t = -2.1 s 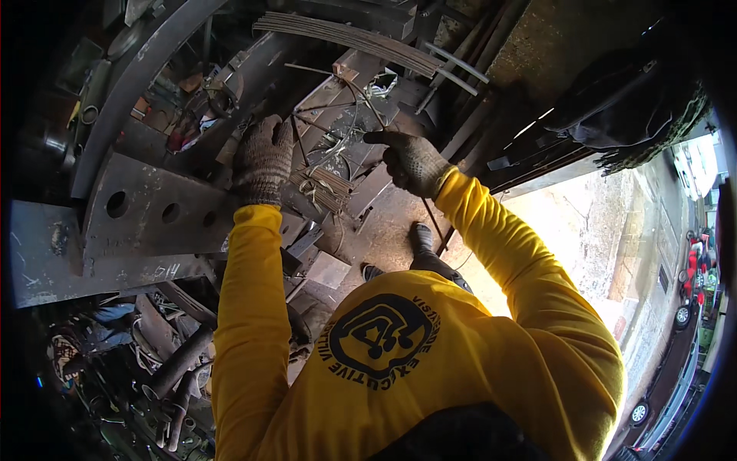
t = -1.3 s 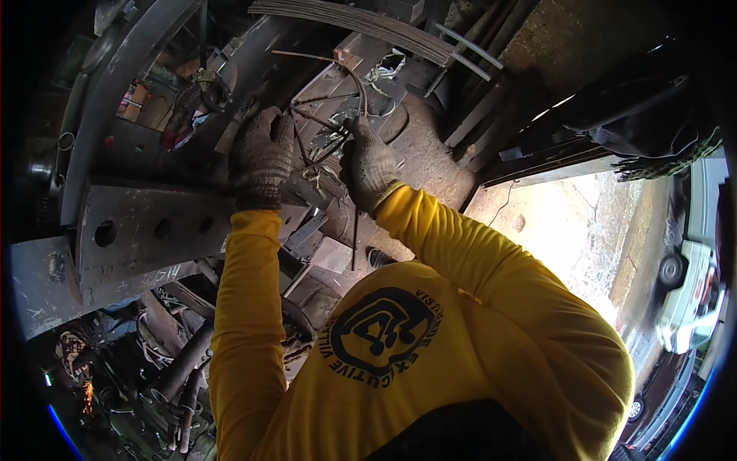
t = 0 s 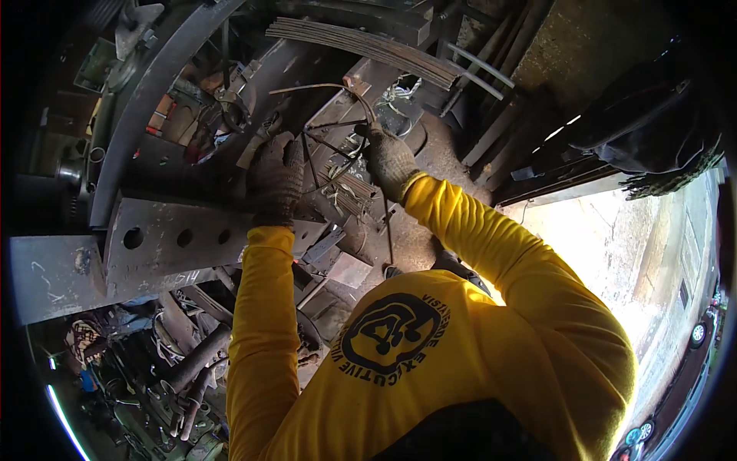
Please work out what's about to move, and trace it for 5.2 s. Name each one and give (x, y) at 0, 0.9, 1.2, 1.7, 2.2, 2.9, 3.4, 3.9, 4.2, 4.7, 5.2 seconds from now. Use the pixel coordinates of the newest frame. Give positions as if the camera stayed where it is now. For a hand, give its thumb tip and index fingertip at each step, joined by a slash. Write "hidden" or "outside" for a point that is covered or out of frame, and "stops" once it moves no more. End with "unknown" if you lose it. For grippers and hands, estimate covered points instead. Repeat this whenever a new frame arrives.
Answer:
thin steel rod: (370, 112) (367, 112) (367, 109) (366, 109) (363, 103) (376, 125) (401, 117) (396, 127) (398, 131) (391, 125) (388, 116)
left hand: (296, 146)/(288, 137) (302, 148)/(294, 136) (294, 146)/(287, 136) (296, 149)/(291, 141) (297, 143)/(290, 133) (388, 185)/(385, 166) (443, 169)/(432, 141) (421, 188)/(408, 159) (418, 191)/(406, 158) (415, 194)/(405, 160) (423, 196)/(409, 164)
right hand: (368, 130)/(354, 134) (375, 121)/(347, 135) (367, 111)/(349, 119) (377, 109)/(347, 128) (368, 109)/(358, 121) (422, 183)/(430, 141) (413, 162)/(406, 157) (407, 156)/(398, 169) (406, 152)/(397, 162) (408, 140)/(397, 156) (398, 99)/(358, 128)

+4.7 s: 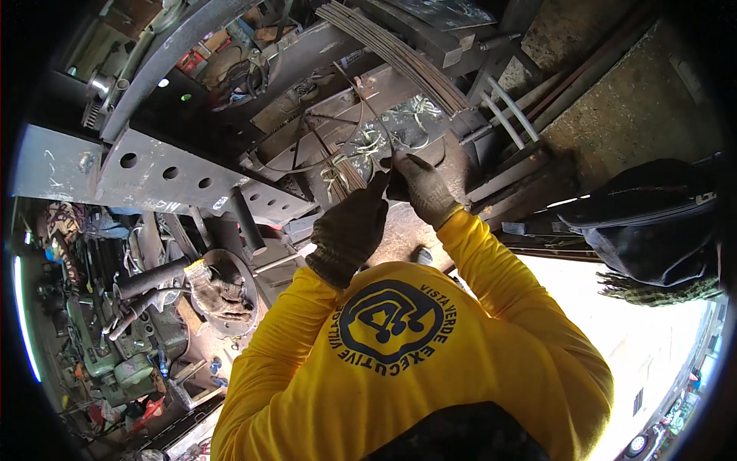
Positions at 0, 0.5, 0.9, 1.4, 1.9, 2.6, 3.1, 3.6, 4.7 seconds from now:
thin steel rod: (387, 134) (387, 125) (386, 122) (386, 121) (384, 121) (373, 117) (375, 112) (370, 107) (369, 110)
left hand: (382, 205)/(384, 170) (389, 209)/(386, 175) (389, 211)/(390, 168) (390, 209)/(391, 165) (388, 205)/(387, 161) (331, 198)/(348, 175) (346, 187)/(349, 151) (342, 173)/(350, 156) (352, 160)/(352, 150)
right hand: (399, 152)/(385, 164) (406, 111)/(359, 126) (395, 114)/(363, 124) (392, 120)/(371, 128) (390, 110)/(361, 125) (392, 117)/(358, 121) (396, 101)/(350, 112) (386, 100)/(347, 109) (377, 122)/(358, 125)

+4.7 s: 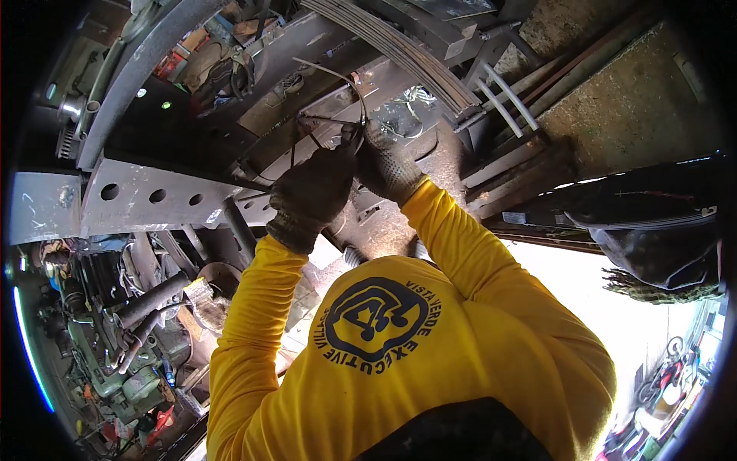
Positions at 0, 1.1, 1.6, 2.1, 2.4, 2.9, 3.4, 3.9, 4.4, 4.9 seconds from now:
thin steel rod: (364, 109) (367, 108) (362, 107) (329, 60) (271, 75) (220, 173) (213, 362) (204, 319) (211, 301) (209, 310)
left hand: (350, 166)/(349, 155) (349, 163)/(349, 148) (348, 165)/(346, 152) (267, 145)/(275, 139) (232, 171)/(250, 156) (217, 276)/(224, 256) (243, 420)/(239, 410) (229, 354)/(223, 347) (248, 293)/(247, 299) (233, 314)/(236, 307)
right hand: (373, 121)/(352, 126) (373, 121)/(349, 122) (372, 116)/(340, 120) (443, 96)/(416, 90) (400, 83)/(393, 78) (323, 117)/(318, 95) (302, 150)/(291, 137) (310, 144)/(303, 124) (324, 141)/(326, 115) (319, 139)/(315, 111)

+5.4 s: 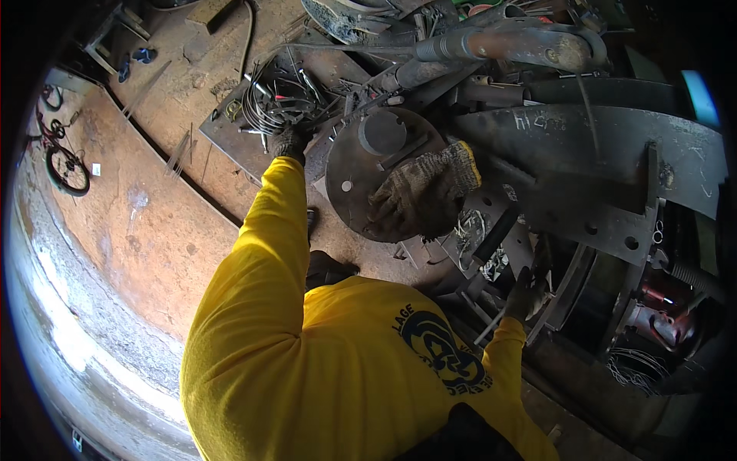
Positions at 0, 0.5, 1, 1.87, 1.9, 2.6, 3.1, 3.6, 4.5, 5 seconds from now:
thin steel rod: hidden hidden hidden hidden hidden (552, 288) (562, 309) (528, 317) (514, 323) (519, 328)
left hand: (310, 134)/(302, 123) (281, 179)/(277, 175) (326, 245)/(322, 237) (543, 255)/(551, 247) (543, 255)/(550, 247) (549, 268)/(555, 261) (548, 268)/(553, 262) (521, 333)/(524, 319) (502, 344)/(492, 342) (505, 349)/(502, 344)
right hand: (525, 269)/(540, 266) (523, 274)/(542, 269) (521, 306)/(538, 306) (526, 331)/(525, 332) (526, 331)/(524, 332) (525, 332)/(527, 328) (530, 344)/(526, 334) (468, 366)/(466, 354) (451, 376)/(451, 365) (488, 362)/(488, 349)

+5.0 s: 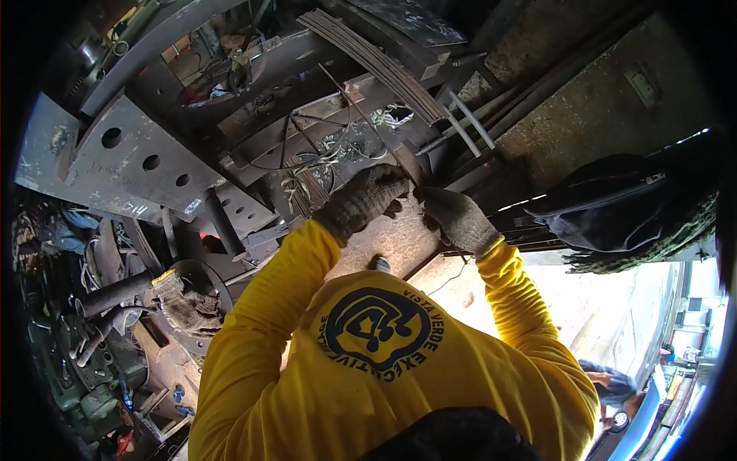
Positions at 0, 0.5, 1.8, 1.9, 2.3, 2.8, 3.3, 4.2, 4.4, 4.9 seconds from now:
thin steel rod: (386, 146) (389, 149) (386, 143) (386, 143) (387, 142) (386, 141) (381, 141) (366, 147) (364, 145) (352, 140)
left hand: (407, 180)/(408, 177) (259, 120)/(249, 112) (255, 126)/(254, 125) (255, 126)/(255, 125) (262, 120)/(255, 124) (262, 120)/(254, 123) (264, 120)/(255, 122) (268, 119)/(254, 116) (267, 121)/(250, 115) (271, 123)/(261, 120)
right hand: (430, 204)/(418, 193) (431, 207)/(422, 197) (411, 178)/(399, 176) (412, 175)/(398, 174) (411, 172)/(399, 172) (410, 174)/(398, 176) (403, 159)/(387, 162) (363, 182)/(352, 156) (360, 179)/(350, 156) (338, 148)/(332, 148)

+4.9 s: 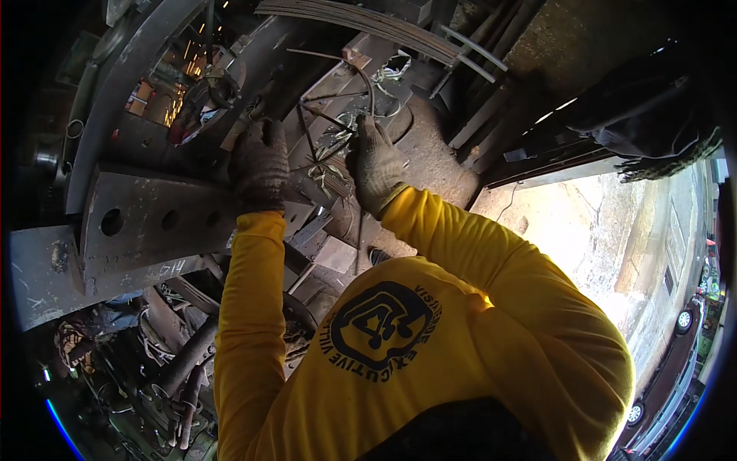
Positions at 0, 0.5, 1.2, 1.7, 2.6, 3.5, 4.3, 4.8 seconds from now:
thin steel rod: (372, 106) (373, 97) (369, 93) (368, 91) (363, 81) (363, 83) (370, 89) (373, 90)
left hand: (277, 122)/(264, 123) (270, 124)/(257, 123) (271, 123)/(260, 124) (272, 131)/(264, 129) (270, 124)/(265, 127) (271, 125)/(263, 134) (274, 141)/(275, 127) (266, 123)/(252, 116)
right hand: (361, 119)/(353, 122) (371, 120)/(356, 115) (361, 114)/(355, 107) (364, 94)/(348, 108) (360, 95)/(345, 97) (365, 97)/(345, 98) (366, 106)/(337, 121) (371, 111)/(368, 109)

